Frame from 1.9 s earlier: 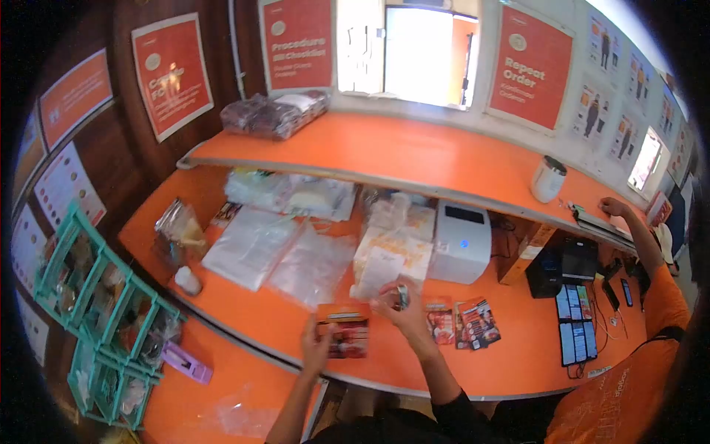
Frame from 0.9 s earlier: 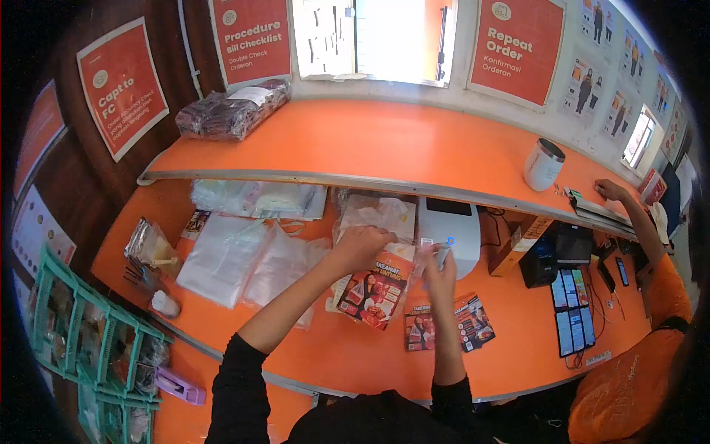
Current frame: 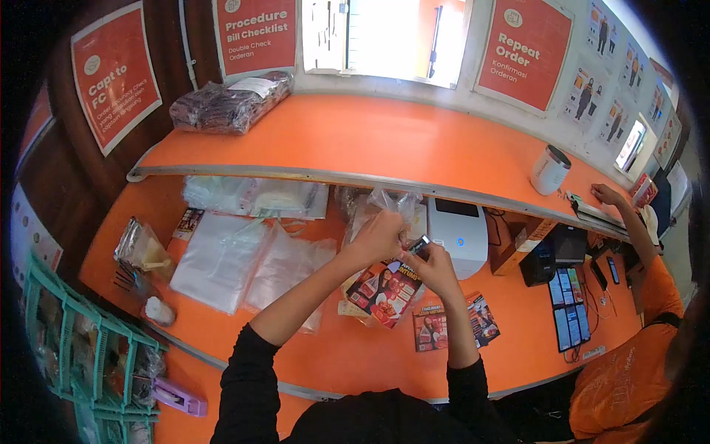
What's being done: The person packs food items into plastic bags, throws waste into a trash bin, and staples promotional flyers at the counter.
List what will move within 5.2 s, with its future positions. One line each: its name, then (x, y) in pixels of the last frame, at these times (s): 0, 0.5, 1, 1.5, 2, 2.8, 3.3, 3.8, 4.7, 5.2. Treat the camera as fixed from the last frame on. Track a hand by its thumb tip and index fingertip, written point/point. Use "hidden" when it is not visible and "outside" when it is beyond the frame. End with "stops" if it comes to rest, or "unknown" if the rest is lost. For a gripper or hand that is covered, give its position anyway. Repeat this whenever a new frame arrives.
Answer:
small lilac and metal stapler: (418, 245) (452, 249) (443, 332) (401, 342) (378, 347) (397, 345) (394, 344) (431, 330) (449, 241) (424, 239)
red-orange promotional flyer: (385, 289) (391, 285) (376, 365) (363, 371) (362, 369) (358, 344) (358, 341) (369, 329) (393, 288) (389, 288)
left hand: (402, 245)/(398, 237) (400, 243)/(399, 238) (369, 324)/(366, 310) (358, 374)/(337, 347) (358, 367)/(340, 344) (345, 350)/(325, 327) (342, 347)/(325, 333) (347, 336)/(335, 320) (400, 248)/(411, 240) (400, 245)/(399, 242)
right hand: (403, 248)/(414, 249) (452, 242)/(448, 244) (443, 325)/(439, 325) (390, 351)/(392, 338) (370, 359)/(374, 339) (389, 344)/(390, 337) (386, 343)/(387, 331) (412, 329)/(414, 327) (451, 228)/(439, 227) (416, 236)/(417, 232)

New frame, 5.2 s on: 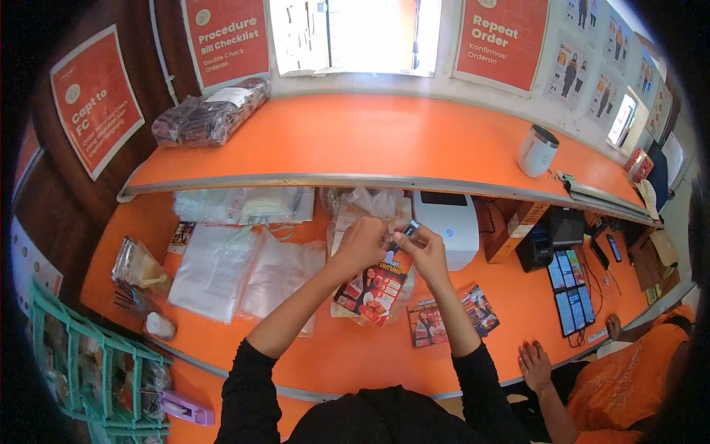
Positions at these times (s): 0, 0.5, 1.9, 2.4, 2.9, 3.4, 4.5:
small lilac and metal stapler: (407, 233) (399, 236) (465, 289) (454, 319) (453, 322) (427, 350) (427, 365)
red-orange promotional flyer: (374, 286) (368, 291) (413, 377) (425, 373) (449, 367) stops
left hand: (383, 242)/(382, 239) (386, 243)/(383, 237) (378, 342)/(373, 336) (373, 333)/(371, 330) (377, 332)/(369, 325) (414, 353)/(415, 346) (410, 386)/(403, 365)
right hand: (398, 231)/(399, 227) (384, 245)/(396, 241) (451, 295)/(451, 290) (422, 336)/(452, 324) (438, 330)/(446, 322) (428, 345)/(434, 334) (478, 347)/(487, 325)

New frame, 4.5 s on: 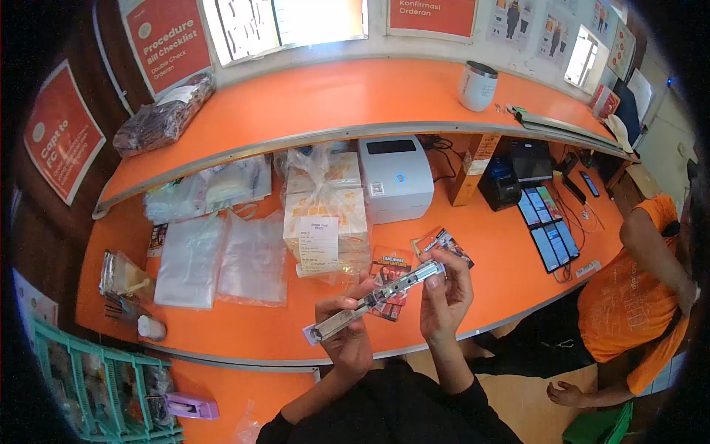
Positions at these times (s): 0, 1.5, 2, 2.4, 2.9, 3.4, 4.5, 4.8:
small lilac and metal stapler: (375, 299) (415, 297) (452, 294) (409, 297) (391, 288) (428, 311) (327, 290) (326, 292)
left hand: (357, 322)/(347, 300) (399, 304)/(398, 291) (395, 314)/(395, 304) (398, 308)/(398, 292) (388, 308)/(396, 296) (408, 320)/(405, 307) (270, 276)/(291, 264) (266, 281)/(280, 265)
right hand: (430, 275)/(436, 252) (427, 295)/(395, 291) (424, 269)/(435, 295) (385, 288)/(396, 277) (390, 306)/(411, 285) (427, 309)/(436, 300) (385, 328)/(400, 303) (376, 336)/(398, 301)

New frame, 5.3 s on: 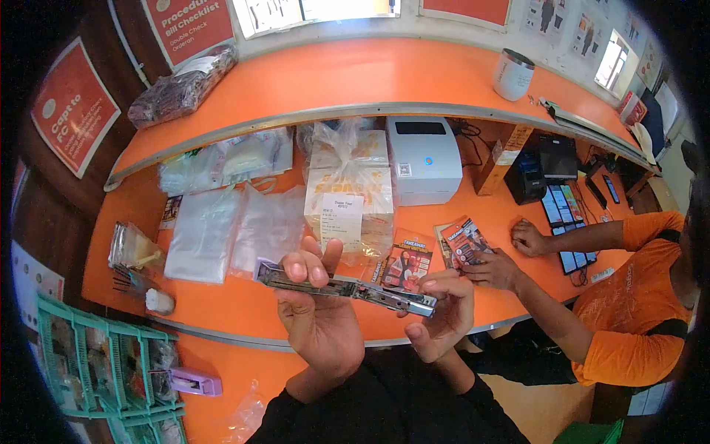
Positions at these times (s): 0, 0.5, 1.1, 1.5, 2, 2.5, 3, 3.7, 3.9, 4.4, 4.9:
small lilac and metal stapler: (346, 287) (404, 293) (402, 293) (375, 288) (388, 302) (397, 319) (407, 328) (410, 306) (414, 304) (404, 308) (396, 313)
left hand: (287, 291)/(298, 274) (302, 270)/(336, 288) (392, 276)/(414, 294) (354, 261)/(381, 281) (376, 277)/(397, 305) (386, 296)/(402, 332) (400, 305)/(412, 341) (402, 295)/(420, 314) (415, 306)/(425, 315) (418, 318)/(417, 317) (406, 321)/(410, 305)
right hand: (405, 325)/(430, 281) (460, 252)/(460, 230) (413, 275)/(415, 265) (395, 322)/(392, 315) (413, 283)/(397, 266) (424, 284)/(417, 275) (422, 296)/(423, 299) (417, 322)/(442, 270) (433, 295)/(447, 265) (420, 274)/(433, 263) (398, 281)/(410, 262)

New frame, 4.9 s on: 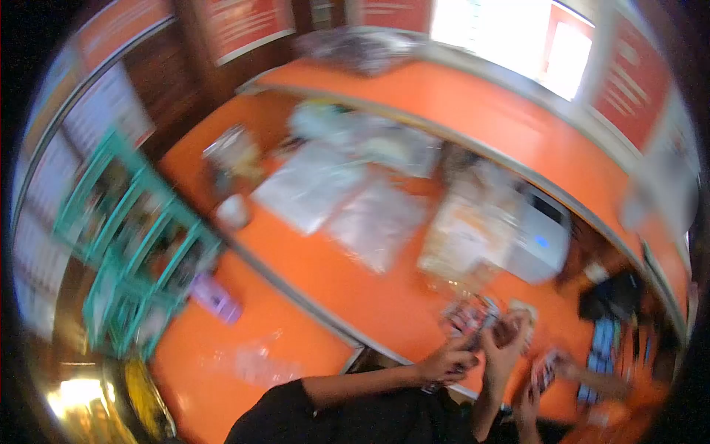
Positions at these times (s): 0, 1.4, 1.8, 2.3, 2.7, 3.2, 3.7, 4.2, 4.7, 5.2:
small lilac and metal stapler: (464, 350) (214, 331) (222, 322) (213, 297) (325, 291) (458, 333) (460, 367) (464, 338) (468, 333) (457, 348)
blue-handled scissors: hidden (217, 176) (214, 165) (211, 150) (363, 188) (556, 288) (528, 339) (558, 264) (556, 273) (510, 309)
left hand: (467, 360)/(476, 349) (211, 322)/(211, 319) (222, 313)/(220, 310) (214, 286)/(213, 283) (331, 281)/(333, 273) (470, 336)/(472, 322) (487, 346)/(492, 333) (475, 348)/(493, 315) (478, 344)/(492, 318) (469, 345)/(476, 339)
right hand: (484, 325)/(502, 315) (188, 254)/(193, 254) (215, 171)/(217, 162) (211, 141)/(216, 137) (369, 156)/(367, 161) (585, 287)/(559, 278) (514, 349)/(524, 321) (586, 248)/(566, 254) (581, 255)/(566, 260) (509, 306)/(511, 293)

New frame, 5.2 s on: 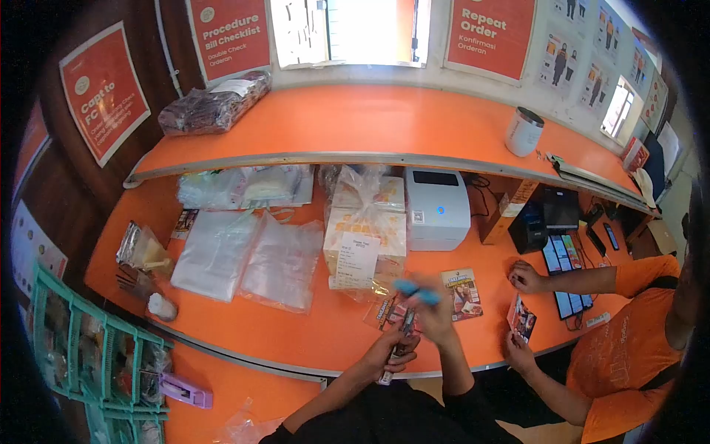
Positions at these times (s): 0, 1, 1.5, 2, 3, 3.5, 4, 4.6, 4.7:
small lilac and metal stapler: (397, 345) (394, 345) (392, 332) (386, 336) (383, 337) (361, 316) (345, 325) (334, 358) (331, 365)
blue-handled scissors: (415, 296) (436, 266) (430, 270) stops
left hand: (407, 338)/(412, 329) (404, 357)/(409, 334) (408, 347)/(407, 308) (401, 347)/(400, 312) (402, 350)/(392, 325) (371, 335)/(361, 317) (344, 339)/(337, 326) (330, 371)/(316, 349) (328, 372)/(314, 351)
right hand: (412, 294)/(410, 281) (431, 257)/(438, 250) (412, 312)/(412, 297) (401, 329)/(402, 311) (395, 331)/(398, 319) (389, 314)/(393, 309) (377, 319)/(374, 314) (399, 329)/(396, 324) (397, 331)/(395, 327)

